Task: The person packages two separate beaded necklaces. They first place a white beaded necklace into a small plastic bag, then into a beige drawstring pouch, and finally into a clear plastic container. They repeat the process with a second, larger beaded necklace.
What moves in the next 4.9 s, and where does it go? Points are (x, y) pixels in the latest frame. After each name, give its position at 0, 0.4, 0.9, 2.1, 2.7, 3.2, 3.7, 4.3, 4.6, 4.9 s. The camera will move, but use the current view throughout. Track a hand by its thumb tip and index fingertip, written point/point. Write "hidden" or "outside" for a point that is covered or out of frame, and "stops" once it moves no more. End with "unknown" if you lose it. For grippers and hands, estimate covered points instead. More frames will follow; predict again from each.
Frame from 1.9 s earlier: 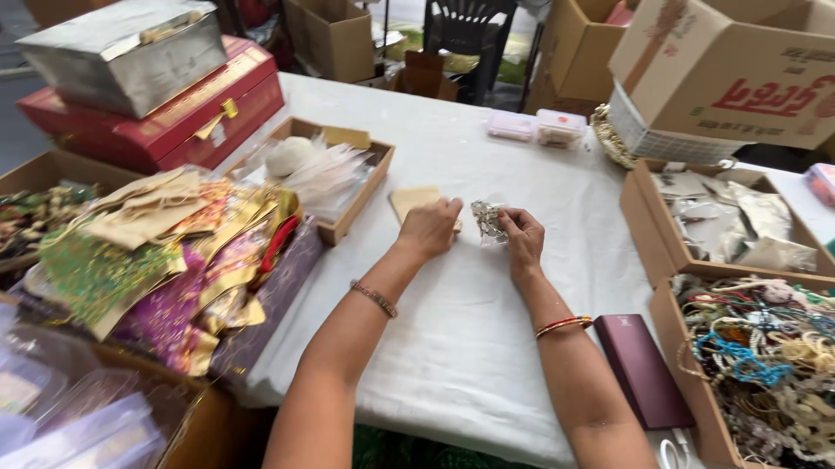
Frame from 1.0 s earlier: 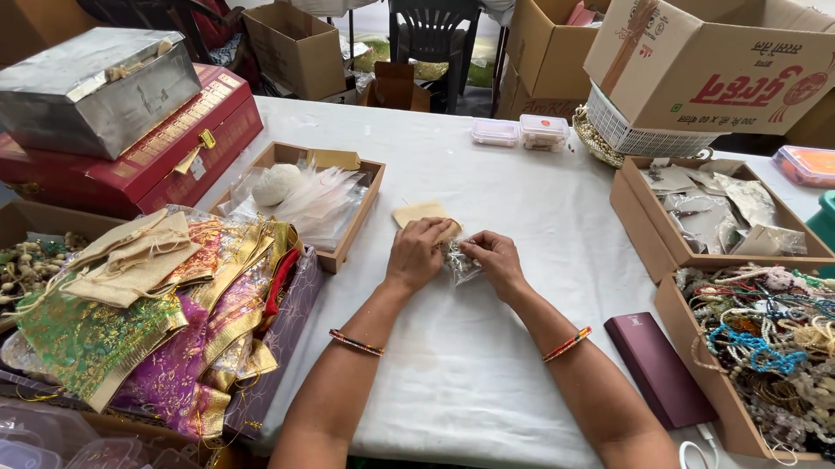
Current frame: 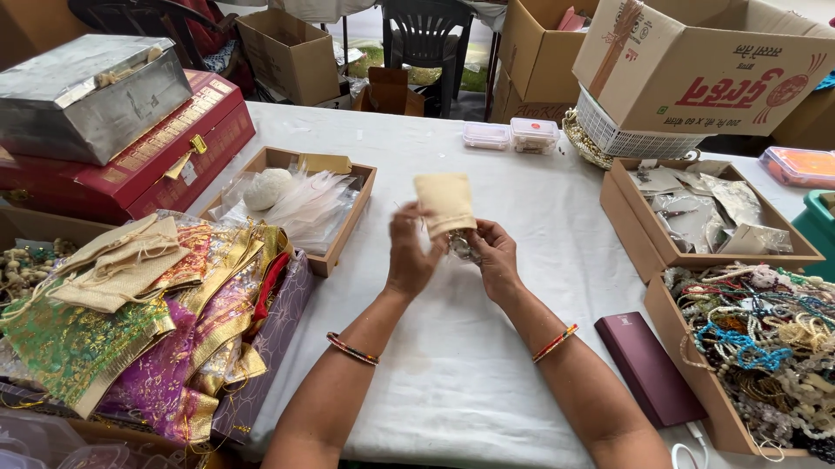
beige drawstring pouch: (445, 205) (418, 212) (425, 211) (446, 211) (471, 228) (460, 243) (459, 242) (455, 252) (456, 246) (449, 244)
left hand: (443, 234)/(426, 209) (430, 226)/(424, 217) (445, 238)/(436, 224) (456, 254)/(440, 216) (450, 232)/(454, 220) (450, 210)/(449, 215) (449, 205)/(448, 210) (443, 230)/(450, 216) (445, 225)/(451, 225) (449, 221)/(458, 224)
right hand: (468, 230)/(465, 224) (463, 233)/(471, 225) (465, 232)/(481, 226) (458, 244)/(467, 231) (479, 234)/(494, 220) (485, 220)/(487, 221) (484, 214)/(485, 216) (480, 238)/(476, 232) (462, 237)/(471, 231) (452, 252)/(463, 228)

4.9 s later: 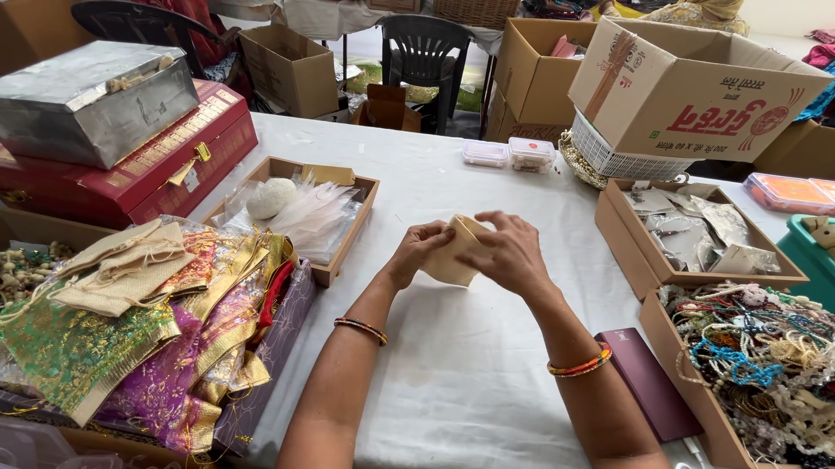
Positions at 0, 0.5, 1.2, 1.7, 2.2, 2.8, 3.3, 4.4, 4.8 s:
left hand: (453, 231)/(461, 235) (435, 212)/(449, 218) (455, 243)/(454, 238) (452, 242)/(455, 235) (455, 252)/(457, 237) (444, 245)/(445, 244) (448, 245)/(448, 238) (437, 229)/(440, 235) (438, 238)/(442, 232)
right hand: (456, 262)/(467, 239) (455, 241)/(475, 214) (471, 239)/(462, 242) (466, 248)/(465, 243) (469, 250)/(463, 242) (457, 266)/(452, 248) (460, 256)/(458, 248) (469, 238)/(466, 242) (477, 237)/(469, 242)

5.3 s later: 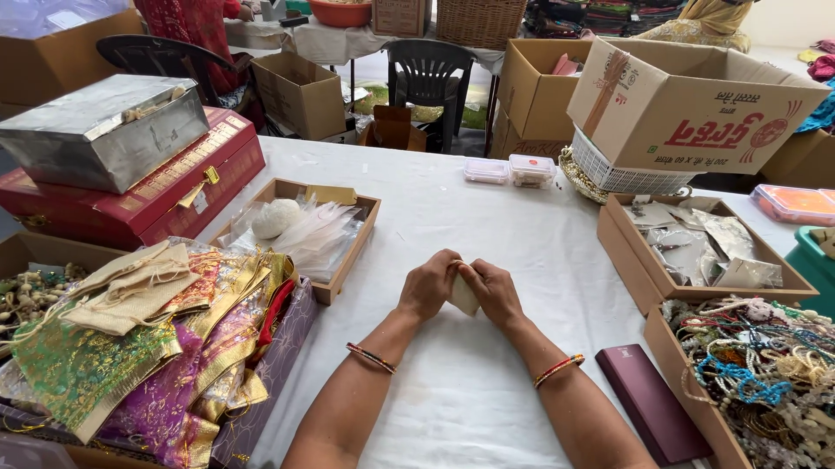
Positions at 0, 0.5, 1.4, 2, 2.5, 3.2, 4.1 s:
beige drawstring pouch: (463, 292) (457, 281) (452, 258) (456, 278) (443, 279) (460, 277) (470, 277)
left hand: (457, 264)/(457, 259) (450, 248)/(450, 254) (442, 254)/(435, 245) (452, 259)/(454, 257) (434, 245)/(433, 251) unknown
right hand: (462, 264)/(465, 274) (470, 254)/(464, 272) (469, 268)/(478, 237) (455, 272)/(454, 262) (449, 259)/(440, 273) (470, 262)/(458, 269) (482, 262)/(470, 270)

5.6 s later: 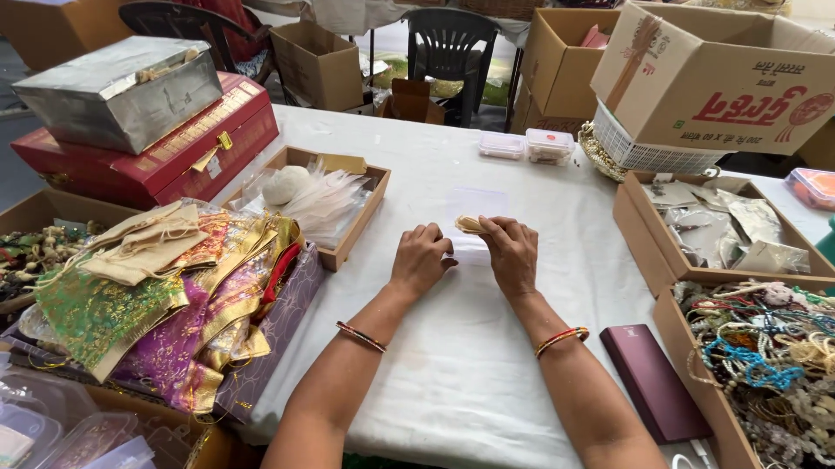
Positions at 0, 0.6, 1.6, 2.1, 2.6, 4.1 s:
beige drawstring pouch: (471, 227) (464, 246) (472, 248) (472, 248) (467, 245) (464, 248)
left hand: (454, 264)/(449, 253) (460, 265)/(449, 256) (455, 267)/(455, 257) (460, 271)/(430, 216) (448, 263)/(450, 238) (453, 246)/(452, 222)
right hand: (480, 233)/(480, 216) (476, 257)/(472, 249) (499, 229)/(529, 202) (485, 240)/(514, 205) (472, 274)/(483, 243) (476, 252)/(479, 229)

